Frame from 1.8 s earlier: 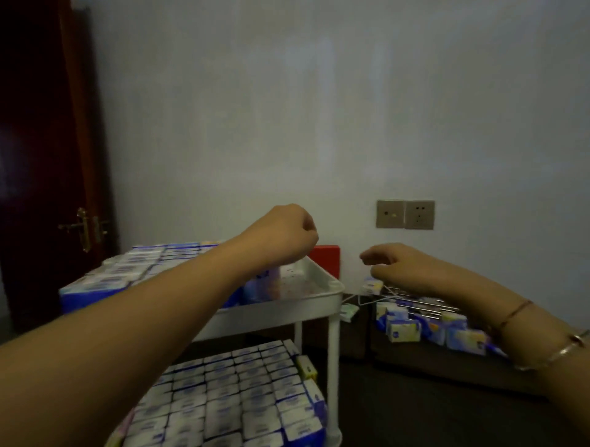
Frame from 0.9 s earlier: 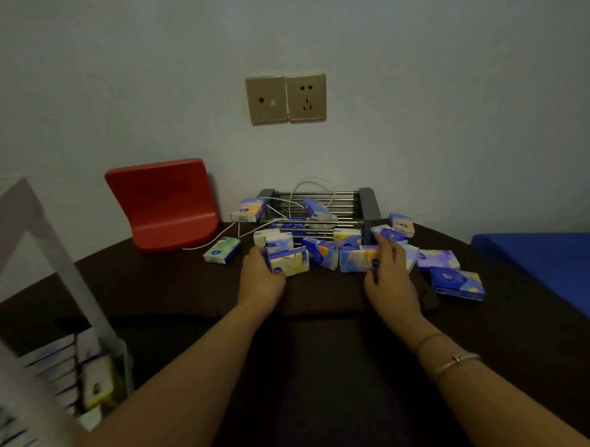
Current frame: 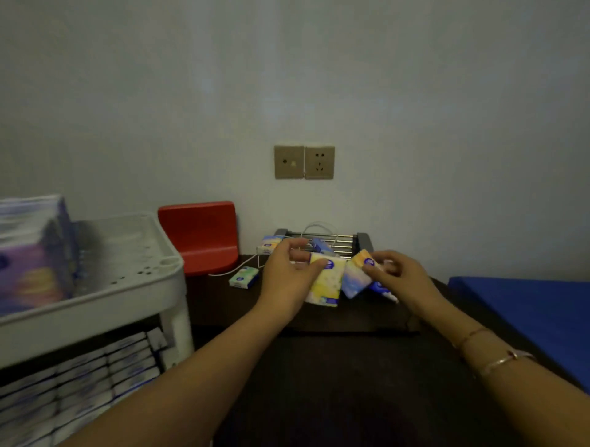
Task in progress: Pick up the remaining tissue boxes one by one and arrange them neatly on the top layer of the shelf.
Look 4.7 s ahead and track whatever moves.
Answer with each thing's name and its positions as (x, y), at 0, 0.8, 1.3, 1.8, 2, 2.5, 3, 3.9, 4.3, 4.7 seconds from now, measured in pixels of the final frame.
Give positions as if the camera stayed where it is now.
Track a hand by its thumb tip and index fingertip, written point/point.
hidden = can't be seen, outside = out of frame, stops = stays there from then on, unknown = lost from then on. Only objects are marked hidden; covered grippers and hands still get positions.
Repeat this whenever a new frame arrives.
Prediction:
yellow tissue pack: (325, 279) (107, 195) outside outside stops
blue and orange tissue pack: (358, 274) (113, 133) outside outside hidden hidden hidden hidden hidden (11, 259)
light blue tissue pack: (295, 279) (295, 279) (295, 279) (295, 279) (295, 279) (295, 280) (296, 281) (304, 232) (226, 140) (78, 121)
dark blue and orange tissue pack: (326, 284) (326, 284) (326, 284) (326, 284) (326, 284) (326, 284) (325, 283) (353, 236) (215, 171) (77, 146)
left hand: (326, 261)/(311, 240) (9, 73)/(30, 66) outside outside outside/(41, 181) (312, 277)/(315, 269) (299, 292)/(285, 283) (300, 223)/(297, 220) (199, 160)/(217, 157) (89, 115)/(90, 123)
right hand: (366, 266)/(366, 258) (111, 199)/(123, 156) outside outside (125, 216)/(112, 161) (380, 299)/(372, 282) (333, 288)/(339, 276) (360, 253)/(363, 244) (269, 174)/(260, 142) (123, 144)/(109, 95)

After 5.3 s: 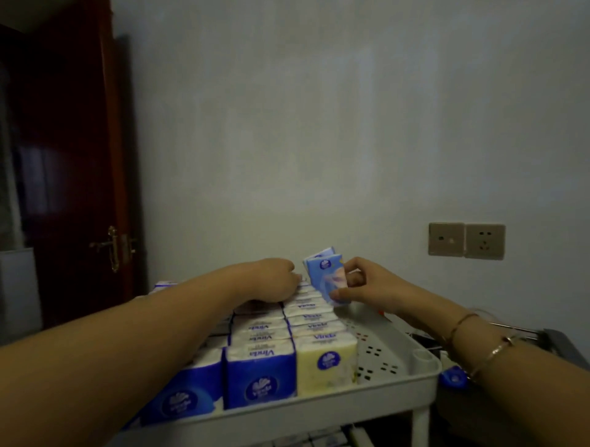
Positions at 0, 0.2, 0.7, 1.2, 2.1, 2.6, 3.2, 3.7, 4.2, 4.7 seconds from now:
light blue tissue pack: (328, 278) (326, 286) (324, 287) (334, 307) stops
dark blue and orange tissue pack: (318, 255) (321, 269) (321, 272) hidden hidden hidden hidden hidden hidden hidden
yellow and dark blue tissue pack: (454, 369) (454, 369) (454, 369) (454, 369) (454, 369) (448, 368) (472, 384) (496, 382) (533, 303) (413, 227)
blue and yellow tissue pack: (549, 396) (549, 396) (549, 396) (549, 396) (553, 394) (551, 393) (557, 404) outside outside (460, 229)
left hand: (300, 266)/(292, 263) (300, 270)/(298, 265) (305, 272)/(305, 272) (408, 274)/(407, 274) (451, 370)/(432, 359) (459, 375)/(435, 358) (459, 382)/(471, 369) (497, 382)/(492, 369) (545, 263)/(525, 280) (439, 229)/(402, 203)
right hand: (330, 298)/(339, 281) (325, 308)/(335, 285) (327, 297)/(336, 289) (447, 304)/(445, 298) (567, 406)/(580, 377) (567, 412)/(568, 373) (566, 413)/(565, 395) outside outside (465, 230)/(419, 223)

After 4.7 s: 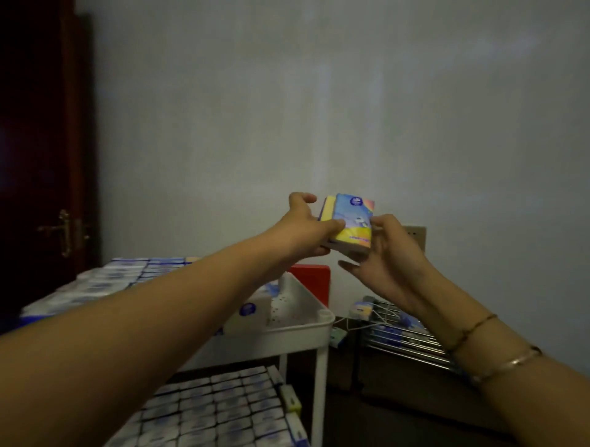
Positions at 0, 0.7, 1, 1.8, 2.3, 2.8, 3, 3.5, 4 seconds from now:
yellow and dark blue tissue pack: (328, 219) (272, 265) (272, 263) hidden hidden hidden hidden hidden hidden
blue and yellow tissue pack: (353, 221) (272, 277) (272, 274) (281, 282) hidden hidden hidden hidden hidden
dark blue multicolour tissue pack: (554, 422) (554, 422) (554, 422) (554, 422) (554, 422) (555, 425) (555, 423) (466, 401) (463, 404)
blue and pale yellow tissue pack: (494, 379) (494, 379) (494, 379) (494, 379) (494, 379) (494, 379) (494, 379) (494, 379) (481, 380)
left hand: (342, 221)/(321, 201) (249, 265)/(245, 266) (246, 260)/(243, 262) (406, 282)/(404, 283) (520, 436)/(517, 415) (499, 440)/(485, 406) (499, 430)/(477, 400) (473, 407)/(450, 376) (476, 417)/(436, 374)
right hand: (361, 223)/(333, 217) (273, 293)/(275, 272) (271, 286)/(288, 288) (442, 322)/(433, 317) outside/(567, 429) (562, 437)/(565, 408) (563, 428)/(576, 418) (491, 394)/(483, 389) (481, 386)/(482, 370)

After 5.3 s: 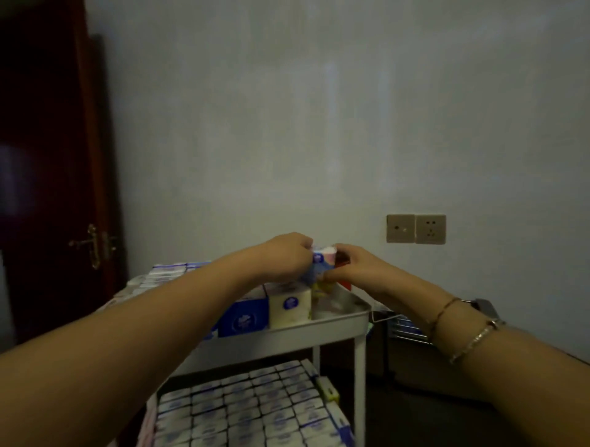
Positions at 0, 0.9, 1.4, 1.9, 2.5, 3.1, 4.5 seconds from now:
blue and pale yellow tissue pack: (322, 269) (313, 295) stops
orange and light blue tissue pack: (388, 303) (388, 303) (391, 300) (394, 298) (413, 303) (487, 356) (338, 250)
lavender tissue pack: (573, 376) (573, 376) (573, 376) (566, 373) (580, 382) outside (365, 234)
left hand: (311, 256)/(309, 255) (363, 247)/(359, 249) (432, 300)/(419, 292) (409, 306)/(404, 299) (419, 317)/(425, 314) (495, 372)/(475, 344) (348, 219)/(349, 212)
right hand: (321, 279)/(319, 263) (395, 275)/(383, 263) (515, 369)/(514, 352) (521, 374)/(533, 361) (532, 379)/(547, 368) outside/(583, 404) (343, 237)/(366, 217)

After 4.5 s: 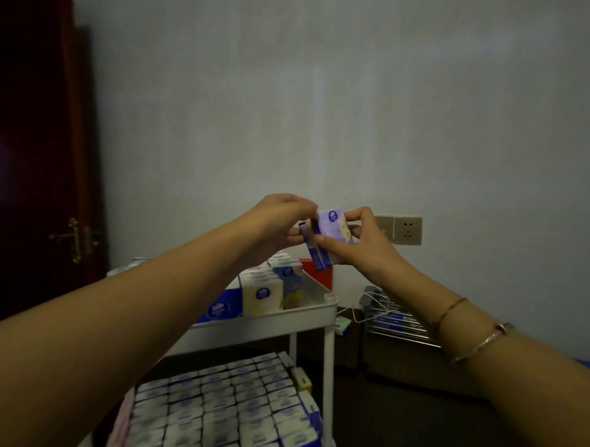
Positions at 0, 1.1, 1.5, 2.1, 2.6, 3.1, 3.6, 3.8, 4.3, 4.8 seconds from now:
orange and light blue tissue pack: (312, 245) (294, 262) hidden hidden hidden hidden hidden hidden hidden hidden
lavender tissue pack: (335, 230) (296, 288) stops
green tissue pack: (342, 324) (342, 324) (342, 324) (342, 324) (341, 324) (341, 325) (357, 314) (389, 303) (369, 264) (310, 249)
blue and pink tissue pack: (417, 307) (417, 307) (417, 307) (417, 307) (409, 304) (408, 305) (418, 290) (427, 285) (387, 248) (320, 279)
left hand: (320, 217)/(322, 210) (287, 262)/(287, 272) (331, 244)/(326, 248) (363, 330)/(357, 323) (348, 329)/(324, 319) (345, 332)/(329, 321) (362, 324)/(349, 304) (396, 321)/(383, 293) (381, 238)/(367, 233) (325, 272)/(317, 240)
right hand: (314, 233)/(338, 215) (294, 297)/(299, 303) (362, 276)/(353, 260) (437, 339)/(430, 327) (410, 301)/(408, 297) (408, 312)/(420, 315) (427, 298)/(424, 284) (443, 295)/(437, 278) (408, 268)/(404, 244) (323, 287)/(315, 251)

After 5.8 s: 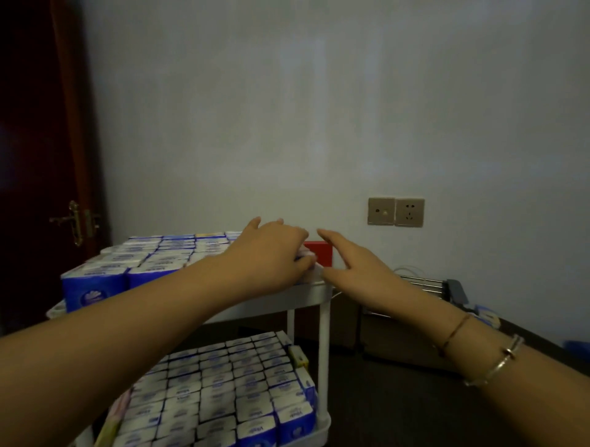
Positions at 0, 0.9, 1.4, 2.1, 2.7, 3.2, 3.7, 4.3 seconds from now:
dark blue tissue pack: (389, 300) (389, 300) (397, 304) (419, 282) (430, 278) (370, 201) (257, 208) (271, 211)
purple and blue tissue pack: (474, 320) (474, 320) (474, 320) (471, 318) (485, 316) (397, 245) (312, 230) (289, 233)
left hand: (315, 251)/(310, 234) (381, 278)/(382, 280) (403, 285)/(386, 295) (416, 289)/(424, 284) (427, 285)/(434, 274) (371, 216)/(369, 164) (260, 209)/(238, 192) (276, 211)/(251, 194)
right hand: (314, 265)/(315, 221) (427, 301)/(425, 285) (424, 321)/(423, 292) (464, 328)/(461, 319) (484, 323)/(482, 312) (392, 255)/(411, 224) (305, 223)/(325, 216) (304, 212)/(294, 233)

